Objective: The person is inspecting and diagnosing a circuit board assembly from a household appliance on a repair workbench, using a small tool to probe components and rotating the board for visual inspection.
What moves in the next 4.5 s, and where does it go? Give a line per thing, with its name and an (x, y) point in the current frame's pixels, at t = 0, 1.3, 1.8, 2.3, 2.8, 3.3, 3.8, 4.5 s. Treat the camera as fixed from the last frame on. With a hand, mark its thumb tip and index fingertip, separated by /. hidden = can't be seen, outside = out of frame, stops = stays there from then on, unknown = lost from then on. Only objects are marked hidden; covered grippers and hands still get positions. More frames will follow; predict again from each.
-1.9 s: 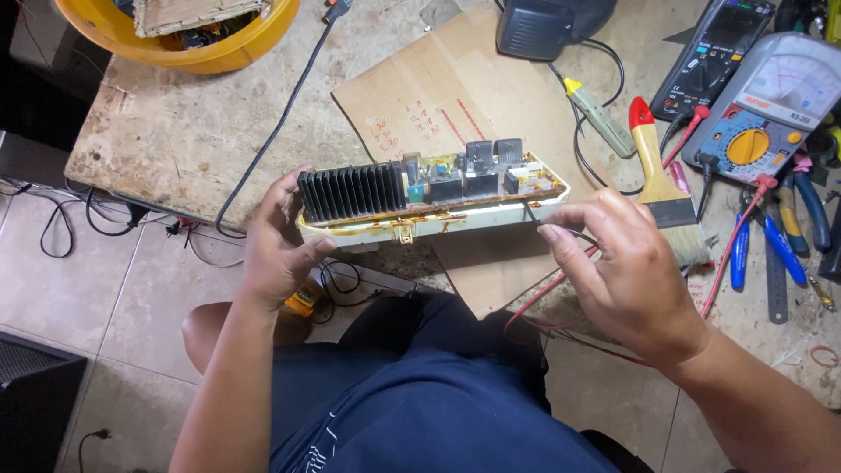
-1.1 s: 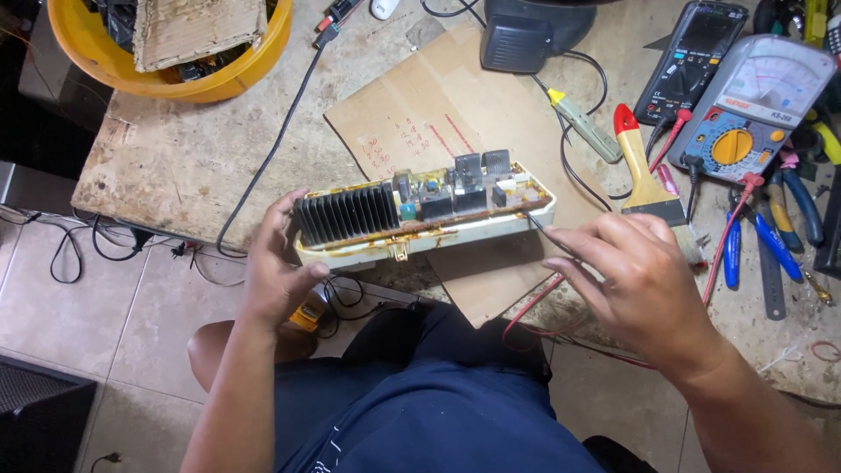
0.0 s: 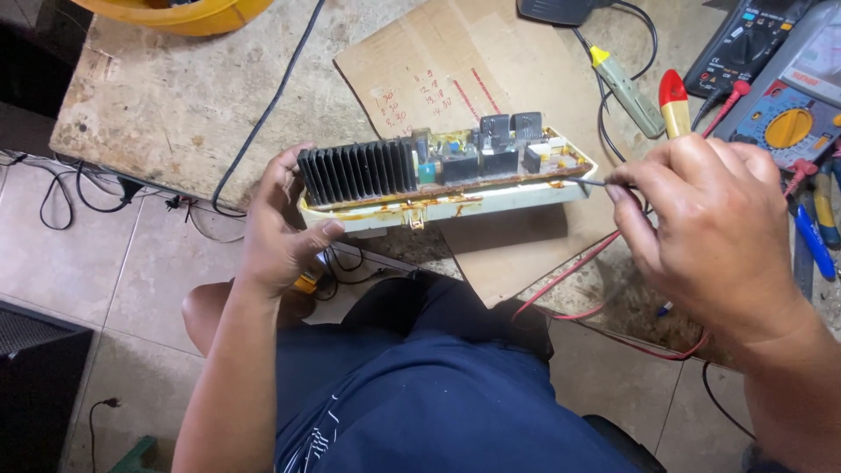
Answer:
circuit board with black heatsink in cream plastic housing: (443, 176) (445, 168) (445, 148) (442, 173) (447, 178) (442, 179) (444, 170) (445, 193)
thin black cable: (631, 192) (636, 209) (636, 232) (542, 252) (593, 263) (607, 258) (623, 268) (623, 268)
left hand: (342, 223)/(307, 145) (342, 215)/(302, 150) (603, 206)/(615, 189) (565, 215)/(565, 200) (615, 239)/(604, 231) (604, 259)/(599, 244) (520, 221)/(532, 205) (520, 261)/(528, 250)
right hand: (610, 193)/(614, 177) (488, 130)/(489, 131) (476, 123)/(483, 131) (470, 139)/(466, 145) (476, 153)/(483, 164) (476, 152)/(486, 166) (480, 141)/(486, 148) (497, 221)/(500, 205)

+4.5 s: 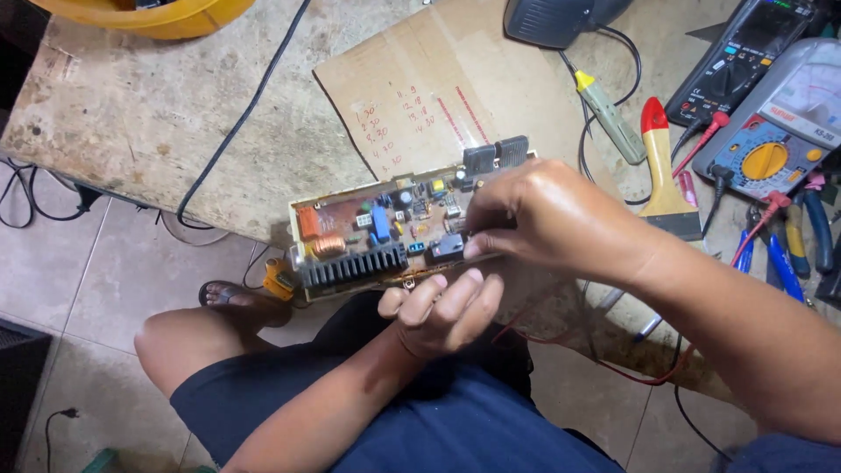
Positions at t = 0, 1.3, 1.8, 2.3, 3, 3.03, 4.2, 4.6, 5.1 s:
circuit board with black heatsink in cream plastic housing: (414, 223) (426, 224) (419, 231) (417, 240) (422, 204) (420, 196) (396, 210) stops
left hand: (488, 299)/(497, 286) (508, 279)/(527, 232) (346, 297)/(311, 287) (335, 300)/(315, 275) (326, 306)/(265, 221) (330, 304)/(256, 213) (314, 274)/(265, 196) stops
right hand: (466, 254)/(469, 238) (552, 224)/(543, 201) (465, 290)/(453, 257) (464, 278)/(440, 254) (487, 204)/(469, 150) (489, 202)/(473, 145) (493, 220)/(440, 141) (494, 217)/(440, 139) (499, 218)/(449, 150)

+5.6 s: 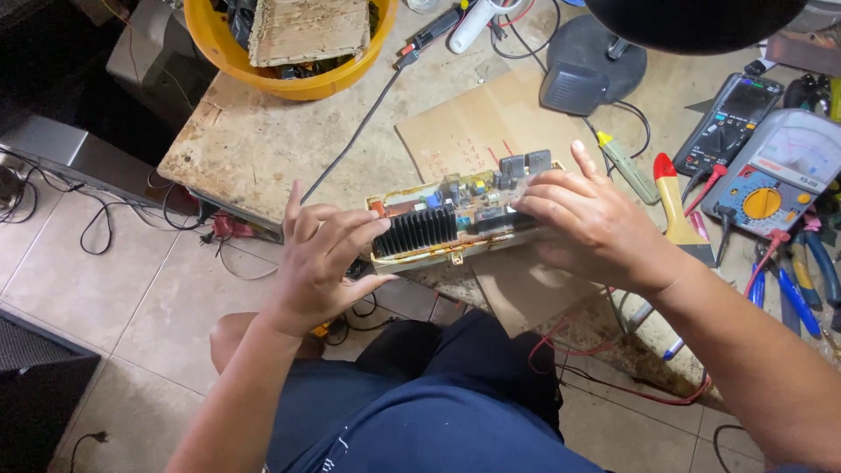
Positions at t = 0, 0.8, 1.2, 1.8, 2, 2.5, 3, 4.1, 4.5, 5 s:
circuit board with black heatsink in cream plastic housing: (470, 221) (464, 198) (465, 182) (457, 182) (464, 183) (461, 178) (462, 178) (462, 206) stops
left hand: (396, 276)/(385, 226) (396, 253)/(385, 197) (390, 229)/(380, 154) (496, 203)/(507, 160) (500, 206)/(511, 162) (509, 204)/(510, 166) (502, 194)/(507, 168) (509, 257)/(514, 227) (326, 321)/(337, 255) (241, 313)/(319, 264)
right hand: (537, 239)/(519, 206) (528, 228)/(519, 178) (531, 205)/(528, 136) (519, 212)/(521, 126) (545, 242)/(540, 126) (573, 207)/(571, 176) (569, 210)/(568, 181) (589, 259)/(594, 233) (651, 315)/(525, 296) (378, 367)/(335, 287)

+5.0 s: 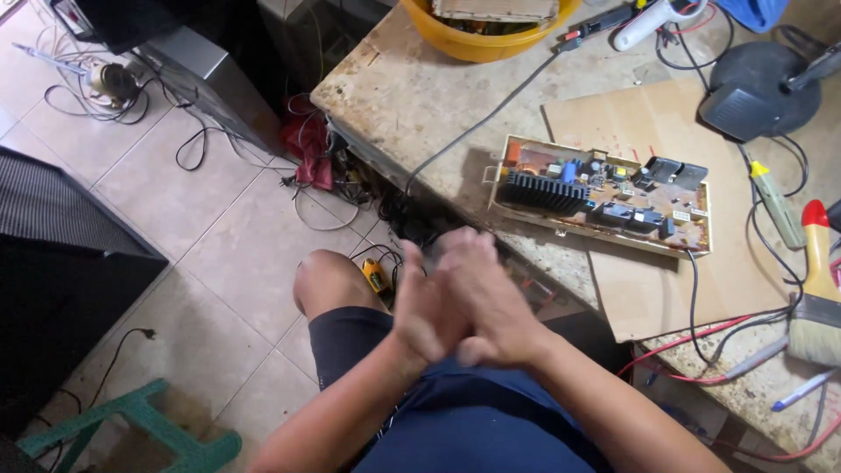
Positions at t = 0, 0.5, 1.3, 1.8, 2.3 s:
left hand: (366, 248)/(446, 223) (288, 208)/(273, 177) (421, 90)/(395, 59) (423, 86)/(405, 72) (436, 95)/(427, 76)
right hand: (514, 329)/(470, 246) (502, 322)/(500, 302) (529, 323)/(540, 304) (528, 321)/(536, 300) (545, 330)/(549, 306)

